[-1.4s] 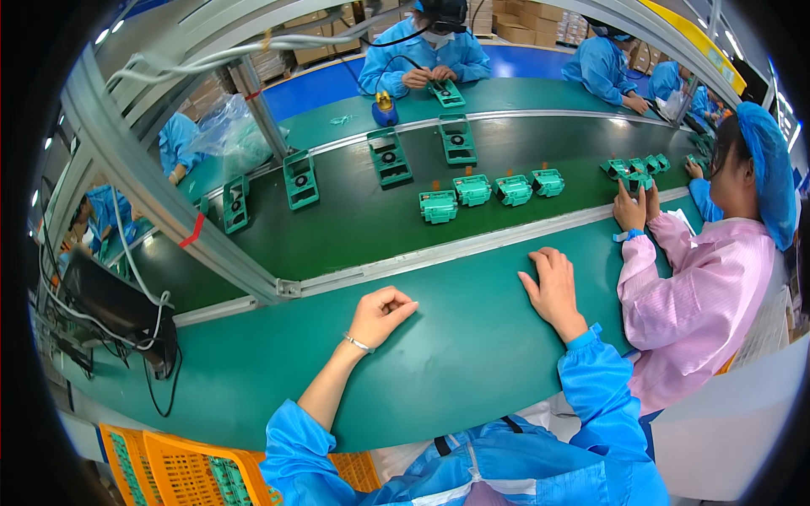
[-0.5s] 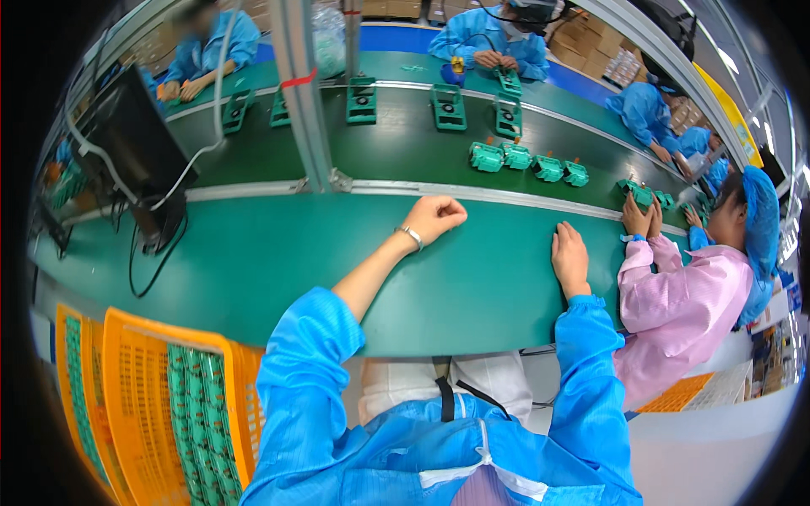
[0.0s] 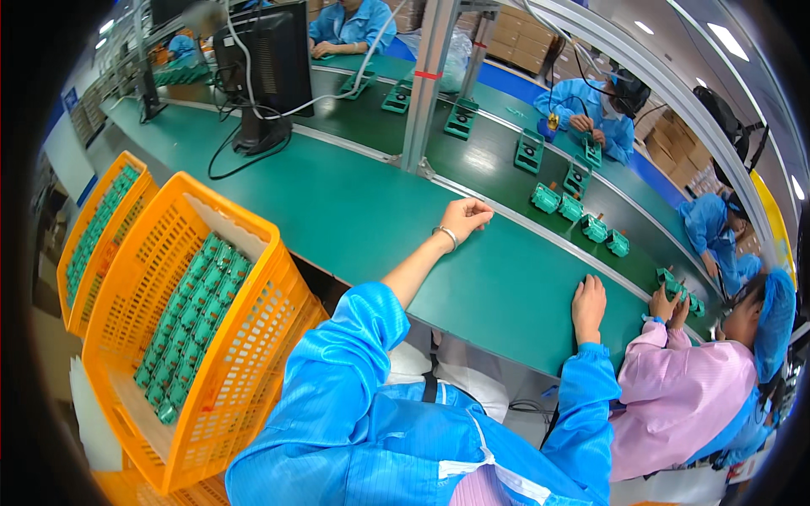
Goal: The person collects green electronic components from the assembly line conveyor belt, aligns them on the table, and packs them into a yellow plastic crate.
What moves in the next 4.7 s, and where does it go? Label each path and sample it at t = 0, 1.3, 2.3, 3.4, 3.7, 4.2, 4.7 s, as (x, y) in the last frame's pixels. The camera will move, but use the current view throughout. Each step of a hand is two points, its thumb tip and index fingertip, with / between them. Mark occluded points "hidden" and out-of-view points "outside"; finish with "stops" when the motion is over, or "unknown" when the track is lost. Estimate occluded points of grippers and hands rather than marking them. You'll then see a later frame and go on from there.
left hand: (492, 215)/(492, 214) (486, 230)/(485, 228) (482, 247)/(485, 243) (535, 295)/(537, 292) (540, 295)/(543, 295) (534, 288)/(538, 287) (533, 282)/(537, 282)
right hand: (581, 285)/(589, 276) (584, 279)/(591, 272) (578, 299)/(594, 285) (569, 300)/(590, 287) (571, 283)/(591, 275) (566, 273)/(577, 262) (554, 275)/(557, 269)

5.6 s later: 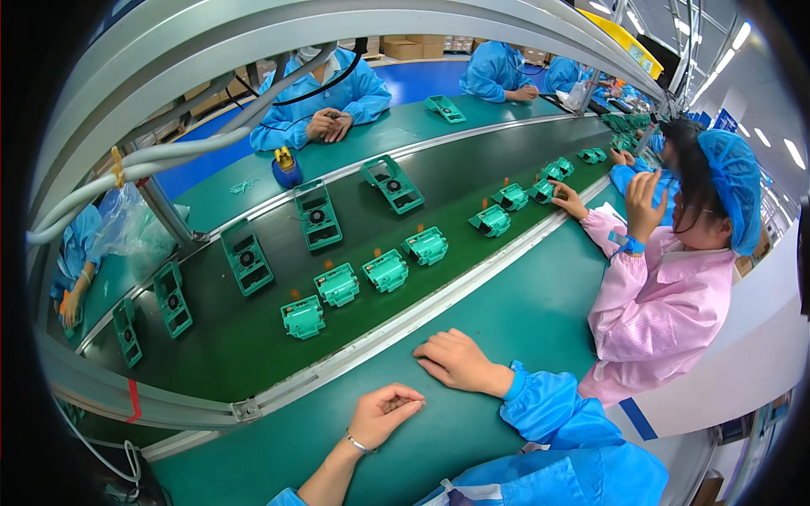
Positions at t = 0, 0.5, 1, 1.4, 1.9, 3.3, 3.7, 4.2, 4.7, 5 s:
right hand: (422, 364)/(420, 357) (427, 361)/(424, 354) (430, 358)/(427, 351) (434, 356)/(431, 349) (438, 353)/(435, 346) unknown

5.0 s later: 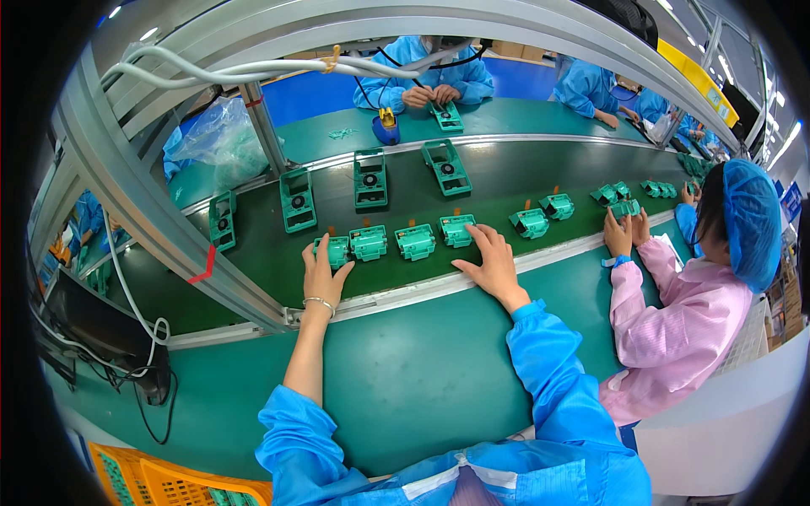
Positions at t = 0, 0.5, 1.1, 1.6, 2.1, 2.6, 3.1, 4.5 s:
green plastic electronic component: (332, 252) (377, 252) (376, 248) (371, 248) (370, 251) (367, 251) (375, 266) (352, 348)
green plastic electronic component: (368, 243) (411, 244) (409, 244) (406, 244) (407, 247) (406, 247) (419, 261) (394, 339)
green plastic electronic component: (415, 242) (447, 243) (444, 245) (443, 245) (445, 246) (444, 246) (461, 260) (435, 324)
green plastic electronic component: (458, 230) (478, 232) (474, 233) (474, 237) (477, 239) (478, 237) (497, 252) (472, 313)
left hand: (350, 269)/(324, 235) (380, 277)/(362, 240) (414, 268)/(395, 225) (413, 267)/(398, 228) (413, 268)/(397, 229) (414, 269)/(397, 231) (426, 286)/(408, 243) (464, 383)/(477, 376)
right hand: (458, 264)/(469, 226) (469, 254)/(488, 227) (445, 268)/(455, 223) (440, 268)/(451, 226) (446, 268)/(456, 227) (447, 268)/(455, 227) (464, 283)/(475, 242) (474, 282)/(475, 268)

